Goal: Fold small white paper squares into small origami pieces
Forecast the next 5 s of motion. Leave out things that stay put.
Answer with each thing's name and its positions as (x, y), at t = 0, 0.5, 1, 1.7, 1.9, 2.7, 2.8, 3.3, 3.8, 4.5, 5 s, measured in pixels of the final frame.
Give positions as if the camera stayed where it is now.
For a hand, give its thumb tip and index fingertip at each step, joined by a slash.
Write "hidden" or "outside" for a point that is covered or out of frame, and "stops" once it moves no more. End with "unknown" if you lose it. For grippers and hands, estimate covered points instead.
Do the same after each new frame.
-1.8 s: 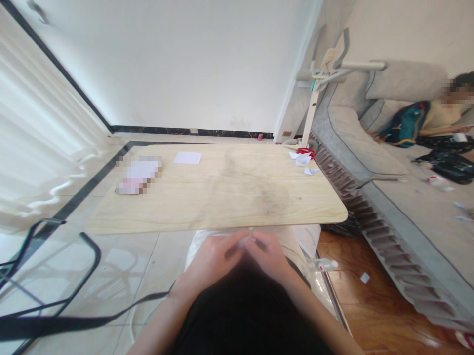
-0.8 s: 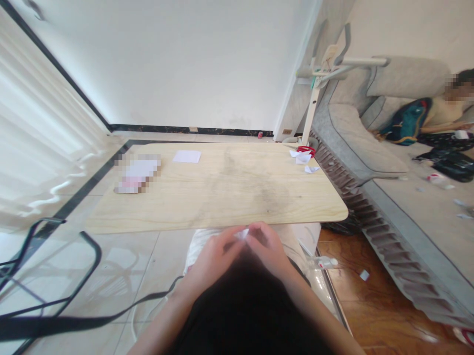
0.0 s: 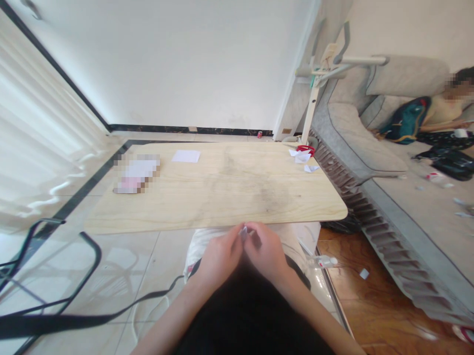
left hand: (239, 239)/(244, 226) (239, 237)/(245, 226) (239, 240)/(244, 226) (245, 235)/(248, 243) (244, 236)/(248, 243) (244, 234)/(247, 243) (244, 234)/(247, 245) stops
right hand: (248, 238)/(244, 228) (245, 235)/(245, 230) (248, 236)/(247, 235) (251, 239)/(245, 237) (251, 237)/(247, 233) (247, 234)/(247, 240) (248, 234)/(247, 240) stops

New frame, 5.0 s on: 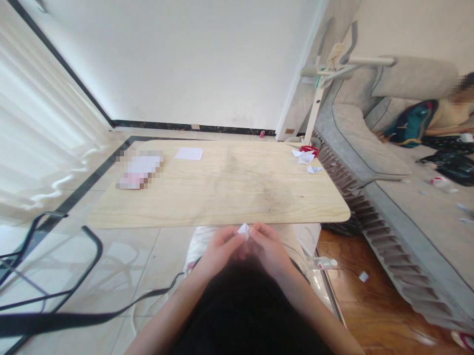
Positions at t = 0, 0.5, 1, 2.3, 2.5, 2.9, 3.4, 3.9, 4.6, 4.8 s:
small folded white paper: (244, 231) (244, 230) (244, 229) (247, 238) (244, 239) (249, 237) (247, 242) (246, 247) (247, 236) (246, 239)
left hand: (247, 234)/(248, 246) (243, 236)/(246, 241) (245, 232)/(249, 241) (249, 242)/(245, 260) (247, 244)/(243, 261) (249, 248)/(244, 266) (250, 246)/(244, 276) (245, 236)/(242, 260) (248, 245)/(243, 263) (248, 247)/(243, 265)
right hand: (251, 229)/(253, 239) (249, 229)/(250, 237) (249, 228)/(248, 234) (252, 230)/(254, 241) (248, 237)/(252, 251) (251, 234)/(257, 250) (249, 238)/(256, 254) (248, 238)/(252, 256) (249, 234)/(254, 249) (248, 234)/(252, 249)

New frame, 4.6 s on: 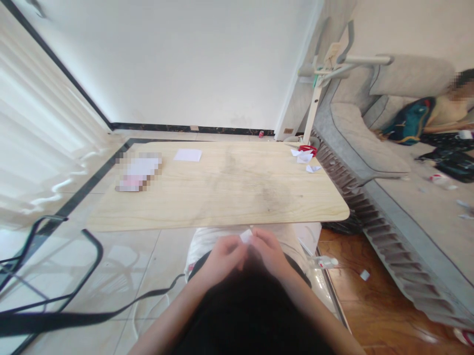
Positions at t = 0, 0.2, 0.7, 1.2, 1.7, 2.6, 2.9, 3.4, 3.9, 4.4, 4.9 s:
left hand: (248, 245)/(243, 263) (247, 248)/(242, 266) (242, 236)/(240, 256) (242, 236)/(240, 255) (240, 235)/(241, 237) (241, 237)/(242, 238) (240, 236)/(242, 238) stops
right hand: (249, 235)/(254, 250) (247, 235)/(252, 250) (245, 237)/(249, 251) (244, 239)/(246, 247) (246, 238)/(244, 239) (248, 237)/(246, 240) (248, 237)/(245, 239) stops

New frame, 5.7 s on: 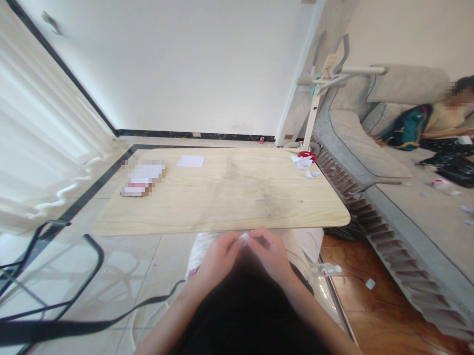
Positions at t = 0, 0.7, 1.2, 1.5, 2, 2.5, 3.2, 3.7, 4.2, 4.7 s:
small folded white paper: (244, 238) (244, 239) (245, 243) (247, 240) (245, 237) (252, 256) (248, 258) (246, 246) (248, 247) (248, 249)
left hand: (243, 238)/(244, 250) (246, 243)/(246, 257) (244, 249)/(241, 264) (245, 245)/(243, 261) (244, 241)/(244, 256) (246, 249)/(242, 267) (244, 248)/(242, 266) (247, 249)/(247, 254) (247, 250)/(247, 249) (246, 245)/(246, 256)
right hand: (248, 238)/(246, 241) (249, 238)/(249, 242) (249, 240)/(252, 250) (249, 237)/(252, 247) (249, 239)/(250, 254) (253, 246)/(258, 262) (252, 254)/(252, 269) (253, 249)/(247, 253) (255, 248)/(253, 249) (254, 245)/(253, 253)

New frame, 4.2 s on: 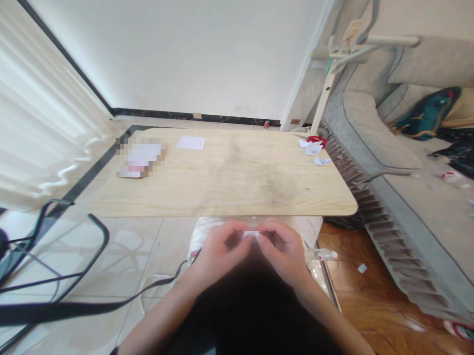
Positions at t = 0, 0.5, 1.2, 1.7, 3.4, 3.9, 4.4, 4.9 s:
small folded white paper: (251, 234) (251, 236) (244, 234) (247, 235) (227, 202) (228, 183) (251, 193) (229, 194)
left hand: (250, 236)/(250, 235) (250, 231)/(249, 242) (248, 234)/(242, 250) (249, 232)/(243, 252) unknown
right hand: (258, 235)/(256, 235) (258, 232)/(256, 239) (255, 235)/(251, 238) (255, 235)/(252, 241) (230, 206)/(238, 210) (227, 181)/(229, 198) (251, 193)/(257, 212) (227, 194)/(229, 218)

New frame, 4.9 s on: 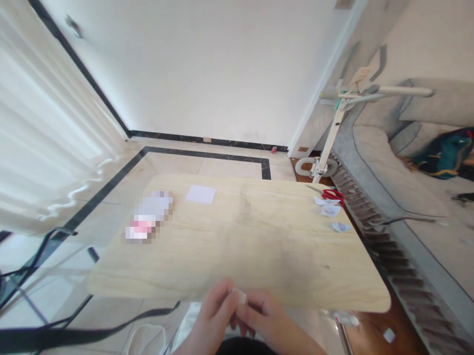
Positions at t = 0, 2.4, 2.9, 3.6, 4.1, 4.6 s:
small folded white paper: (239, 298) hidden (220, 332) outside outside hidden
large white paper sheet: hidden hidden hidden (353, 259) (296, 269) (260, 277)

